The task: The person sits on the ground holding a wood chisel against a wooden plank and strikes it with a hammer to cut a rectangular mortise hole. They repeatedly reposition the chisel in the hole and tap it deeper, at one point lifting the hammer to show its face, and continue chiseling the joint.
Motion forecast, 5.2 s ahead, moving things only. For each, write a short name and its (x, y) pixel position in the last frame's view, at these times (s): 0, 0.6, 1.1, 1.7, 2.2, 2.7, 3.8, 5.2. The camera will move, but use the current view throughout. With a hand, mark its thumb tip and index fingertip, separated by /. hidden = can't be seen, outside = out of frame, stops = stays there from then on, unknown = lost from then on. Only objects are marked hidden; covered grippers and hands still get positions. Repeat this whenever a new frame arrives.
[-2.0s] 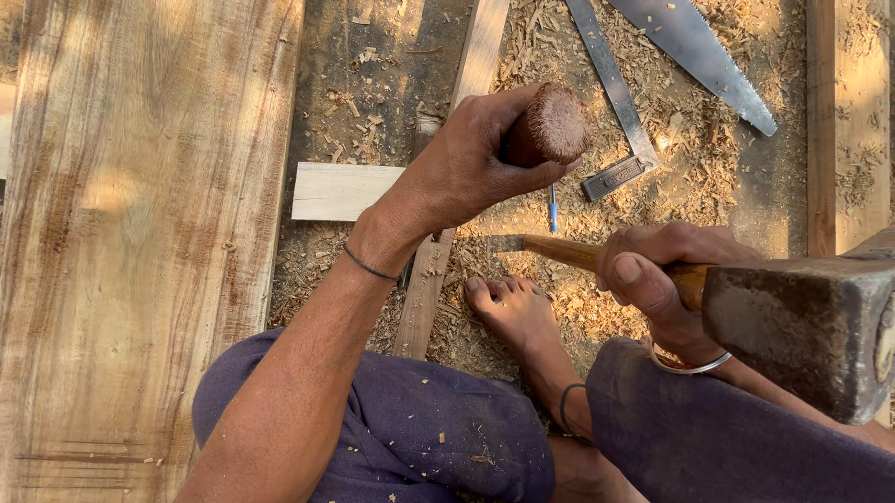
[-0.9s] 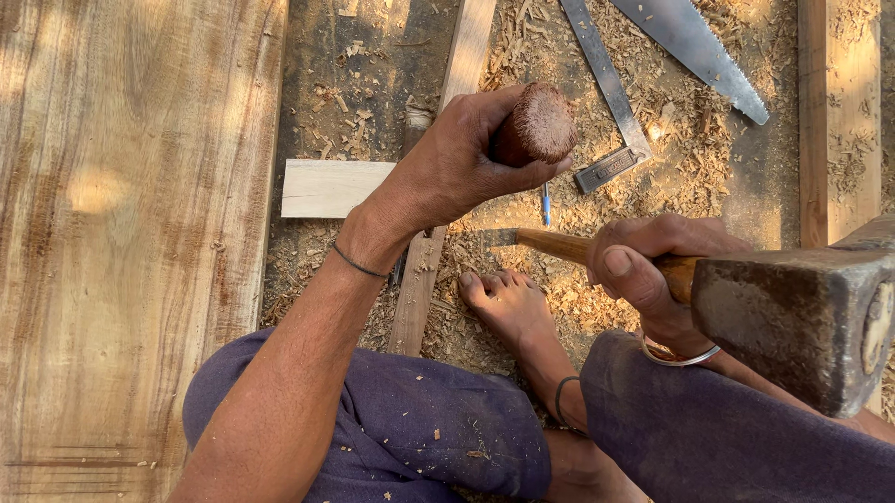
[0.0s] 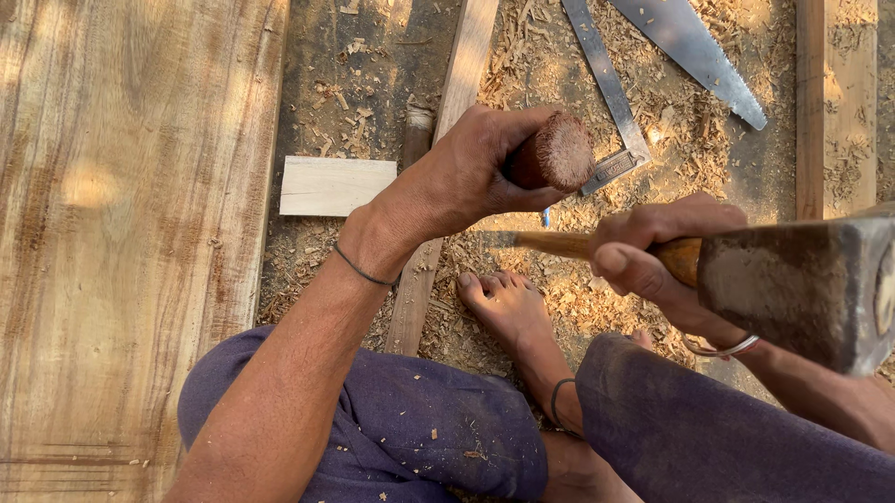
adze hammer with wooden handle: (734, 272) (726, 134) (595, 147) (579, 147) (644, 153) (779, 174) (695, 165) (646, 210)
wide chisel with reddish-brown handle: (529, 165) (508, 161) (488, 165) (482, 169) (420, 102) (481, 171) (495, 198) (467, 158)
left hand: (568, 199)/(579, 143) (548, 193)/(551, 148) (529, 190)/(531, 158) (507, 207)/(504, 197) (492, 117)/(468, 108) (520, 196)/(527, 142) (540, 231)/(537, 194) (521, 163)/(505, 141)
right hand: (609, 261)/(630, 279) (645, 168)/(648, 225) (607, 192)/(634, 235) (553, 208)/(574, 200) (615, 203)/(628, 243) (723, 212)/(668, 171) (650, 230)/(634, 244) (475, 289)/(463, 270)

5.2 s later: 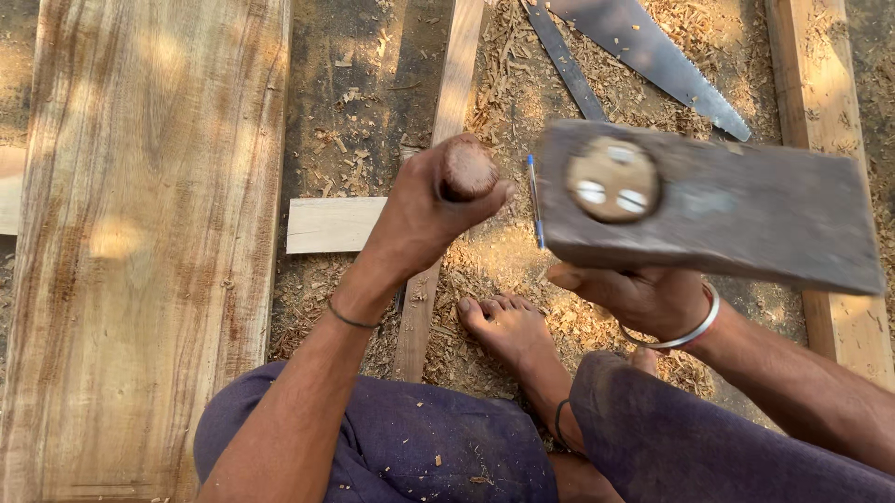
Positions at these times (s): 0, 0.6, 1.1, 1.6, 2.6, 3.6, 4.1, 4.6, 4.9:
adze hammer with wooden handle: (643, 224) (689, 261) (716, 246) (695, 225) (683, 269) (673, 265) (699, 272) (723, 265) (713, 267)
wide chisel with reddish-brown handle: (457, 189) (433, 191) (478, 233) (473, 232) (388, 104) (349, 155) stops
narrow chisel with pale-topped handle: (410, 156) (410, 156) (410, 156) (410, 156) (410, 156) (409, 212) (364, 124) (403, 131) (449, 187)
left hand: (509, 190)/(493, 171) (500, 198)/(482, 186) (523, 254)/(522, 219) (513, 253)/(505, 231) (418, 112)/(423, 113) (423, 174)/(398, 174) (333, 66)/(367, 79) (451, 134)/(421, 123) (484, 213)/(473, 147)
right hand: (482, 313)/(469, 295) (480, 324)/(464, 306) (479, 322)/(465, 304) (480, 323)/(470, 305) (582, 254)/(594, 272) (582, 256)/(588, 267) (608, 256)/(611, 272) (638, 244)/(638, 268) (631, 246)/(629, 265)

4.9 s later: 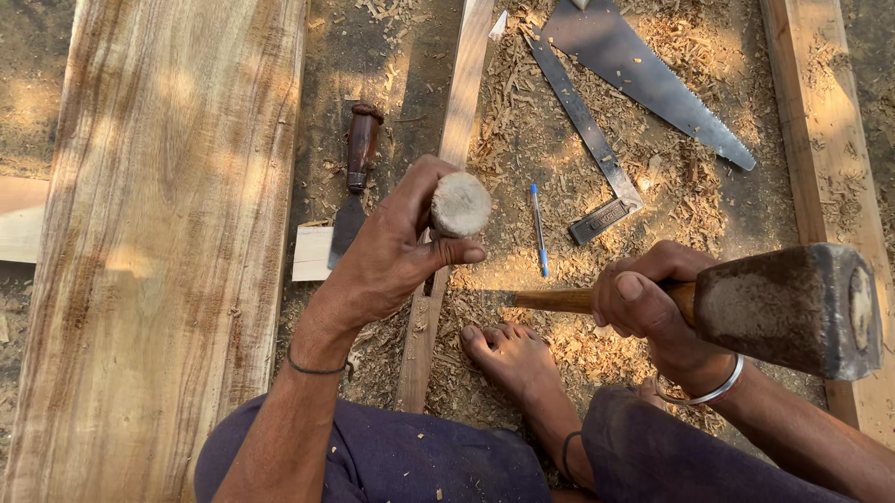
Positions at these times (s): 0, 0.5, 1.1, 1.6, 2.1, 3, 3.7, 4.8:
adze hammer with wooden handle: (713, 305) (689, 320) (688, 261) (606, 263) (704, 274) (579, 202) (601, 202) (651, 264)
narrow chisel with pale-topped handle: (447, 231) (471, 239) (496, 263) (450, 174) (454, 237) (467, 229) (456, 179) (442, 174)
left hand: (485, 246)/(475, 181) (513, 264)/(520, 209) (523, 278)/(539, 225) (513, 165)/(492, 141) (504, 249)/(492, 212) (510, 237)/(496, 203) (521, 165)/(504, 139) (518, 166)/(495, 167)
right hand: (631, 281)/(630, 299) (593, 299)/(600, 310) (608, 257)/(610, 231) (569, 294)/(569, 268) (607, 275)/(627, 296) (558, 241)/(562, 198) (559, 249)/(569, 231) (573, 286)/(583, 272)

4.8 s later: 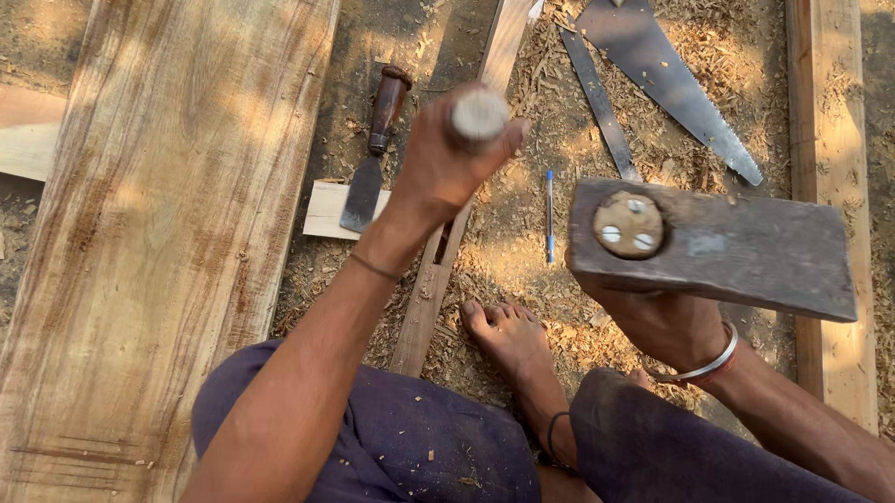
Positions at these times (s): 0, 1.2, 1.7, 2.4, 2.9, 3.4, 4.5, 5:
adze hammer with wooden handle: (657, 258) (703, 309) (707, 302) (712, 307) (703, 302) (715, 287) (725, 290) (729, 288)
narrow chisel with pale-topped handle: (466, 147) (486, 160) (481, 150) (478, 143) (474, 133) (482, 137) (476, 101) (484, 142)
left hand: (543, 146)/(518, 146) (540, 156)/(519, 139) (508, 149)/(503, 131) (531, 124)/(511, 103) (517, 102)/(506, 104) (529, 111)/(515, 106) (530, 80)/(515, 89) (535, 115)/(516, 104)
right hand: (579, 272)/(590, 260) (621, 278)/(620, 289) (633, 272)/(632, 288) (633, 276)/(628, 290) (629, 271)/(630, 288) (642, 258)/(642, 282) (651, 258)/(646, 281) (650, 256)/(650, 291)

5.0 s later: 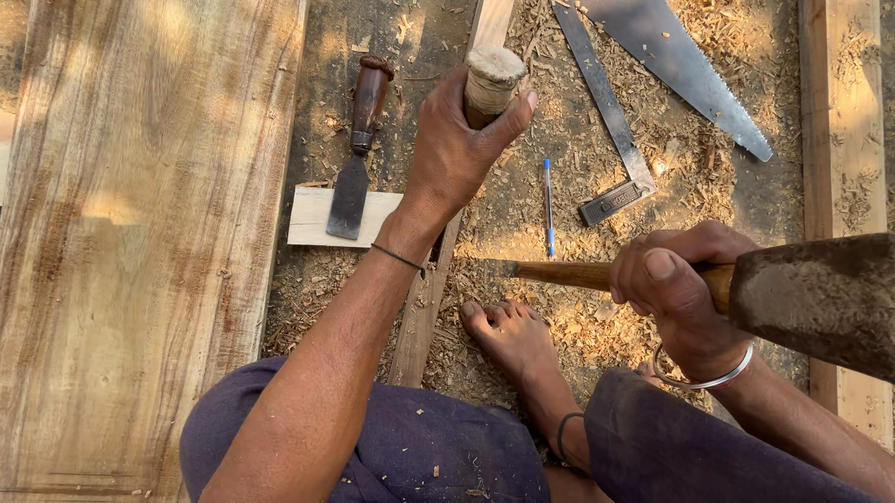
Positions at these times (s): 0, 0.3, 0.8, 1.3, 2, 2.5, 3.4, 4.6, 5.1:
adze hammer with wooden handle: (748, 289) (742, 278) (743, 278) (740, 284) (720, 202) (650, 102) (675, 110) (693, 72) (608, 111)
narrow chisel with pale-topped handle: (475, 133) (474, 124) (472, 130) (451, 109) (489, 133) (485, 133) (481, 147) (479, 134) (486, 136)
left hand: (530, 101)/(508, 89) (517, 102)/(499, 110) (516, 102)/(496, 112) (508, 81)/(492, 93) (543, 118)/(522, 106) (535, 117)/(513, 120) (524, 125)/(510, 128) (525, 108)/(511, 116) (526, 113)/(511, 119)
right hand: (660, 256)/(661, 292) (655, 246)/(655, 268) (657, 245)/(654, 270) (659, 253)/(661, 275) (640, 178)/(654, 219) (590, 91)/(612, 108) (613, 36)/(630, 70) (628, 64)/(644, 98) (573, 133)/(607, 145)

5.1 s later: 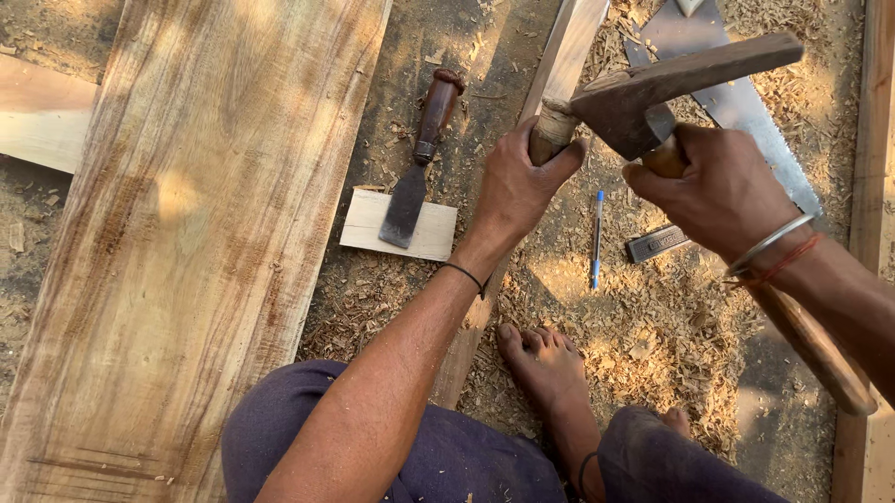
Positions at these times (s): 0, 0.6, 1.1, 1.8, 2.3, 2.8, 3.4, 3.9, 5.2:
adze hammer with wooden handle: (671, 154) (673, 171) (801, 235) (799, 255) (800, 252) (788, 255) (817, 268) (802, 257) (755, 224)
wide chisel with reddish-brown handle: (422, 155) (422, 155) (422, 155) (422, 155) (422, 155) (444, 114) (533, 192) (529, 196) (518, 227)
narrow chisel with pale-topped handle: (538, 161) (552, 161) (555, 165) (479, 99) (480, 153) stops
left hand: (586, 144)/(565, 147) (602, 144)/(577, 164) (608, 154)/(595, 138) (514, 72)/(506, 95) (460, 126)/(446, 83) (453, 119)/(438, 92) (593, 166)/(533, 116) (629, 205)/(597, 194) (606, 235)/(582, 220)
right hand: (632, 170)/(665, 187) (638, 188)/(660, 208) (755, 194)/(757, 209) (742, 227)/(733, 239) (741, 218)/(726, 234) (729, 224)/(715, 239) (766, 227)/(756, 239) (786, 216)/(754, 266) (677, 230)/(674, 229)

